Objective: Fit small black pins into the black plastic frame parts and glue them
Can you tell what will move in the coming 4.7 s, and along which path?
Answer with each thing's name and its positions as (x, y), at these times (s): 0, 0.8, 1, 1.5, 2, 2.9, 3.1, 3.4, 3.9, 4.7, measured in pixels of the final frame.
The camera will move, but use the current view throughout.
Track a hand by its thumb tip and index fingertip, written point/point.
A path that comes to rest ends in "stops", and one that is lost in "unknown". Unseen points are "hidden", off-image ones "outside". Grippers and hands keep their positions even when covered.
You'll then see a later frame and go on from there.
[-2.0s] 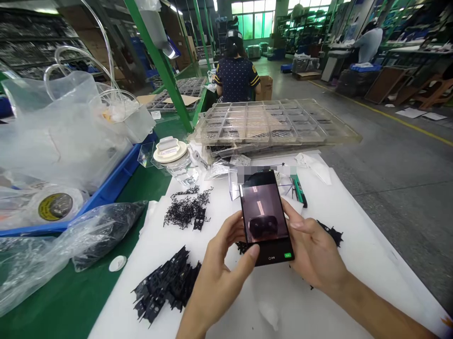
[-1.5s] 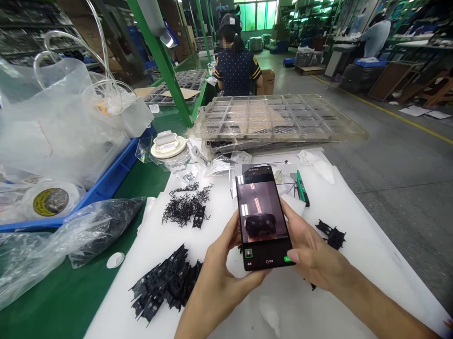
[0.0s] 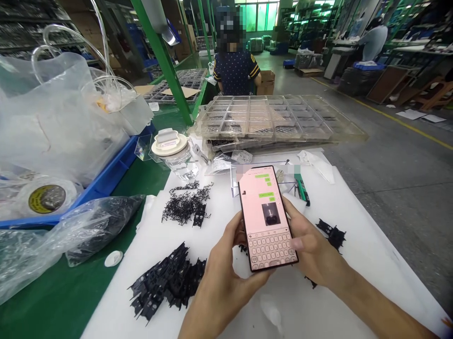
black smartphone: (267, 218) (268, 218) (267, 218) (264, 224) (265, 225) (264, 227) (264, 228) (264, 228) (264, 229) (260, 237)
left hand: (271, 264)/(250, 209) (272, 262)/(253, 208) (272, 263)/(252, 209) (254, 236)/(255, 226) (254, 246)/(256, 223) (254, 241)/(261, 222) (252, 243)/(262, 223) (252, 241)/(261, 224) (253, 246)/(259, 223) (252, 238)/(255, 222)
right hand: (285, 242)/(265, 190) (279, 236)/(265, 193) (273, 240)/(264, 194) (278, 244)/(261, 198) (282, 240)/(260, 199) (280, 236)/(260, 200) (282, 233)/(260, 199) (277, 223)/(263, 196) (274, 225)/(263, 196) (275, 233)/(257, 205)

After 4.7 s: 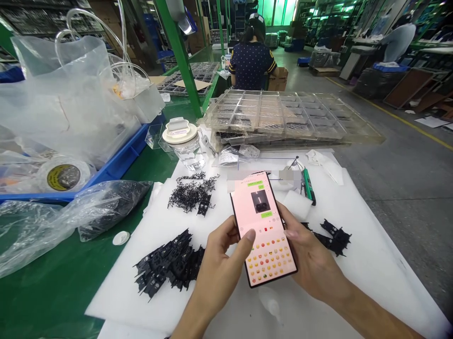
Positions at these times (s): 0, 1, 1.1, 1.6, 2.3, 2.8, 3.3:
black smartphone: (263, 229) (267, 227) (266, 226) (269, 228) (270, 229) (280, 218) (400, 192)
left hand: (256, 228)/(260, 214) (261, 237)/(263, 217) (261, 237)/(263, 217) (260, 238)/(263, 217) (253, 229)/(262, 222) (237, 232)/(248, 227) (203, 303)/(228, 305)
right hand: (279, 226)/(262, 198) (273, 233)/(263, 196) (276, 227)/(263, 196) (285, 213)/(267, 195) (279, 223)/(266, 198) (302, 204)/(271, 195) (440, 198)/(405, 169)

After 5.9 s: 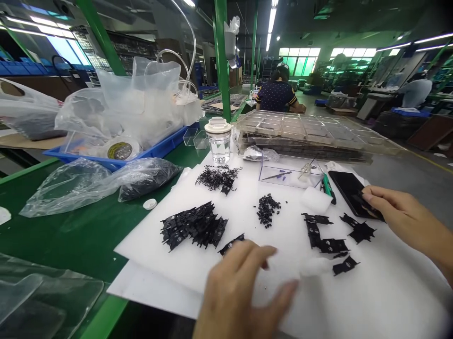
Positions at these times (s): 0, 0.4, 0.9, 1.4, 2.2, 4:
black plastic frame part: (232, 245) (244, 255) (208, 248) (197, 234) (281, 219) (258, 215)
left hand: (286, 283)/(278, 255) (245, 258)/(254, 248) (214, 240)/(212, 234) (203, 234)/(197, 226) (268, 217)/(278, 220) unknown
right hand: (365, 192)/(374, 210) (344, 199)/(343, 199) (350, 200)/(346, 196) (340, 199)/(336, 195) (288, 211)/(306, 226) (263, 229)/(250, 215)

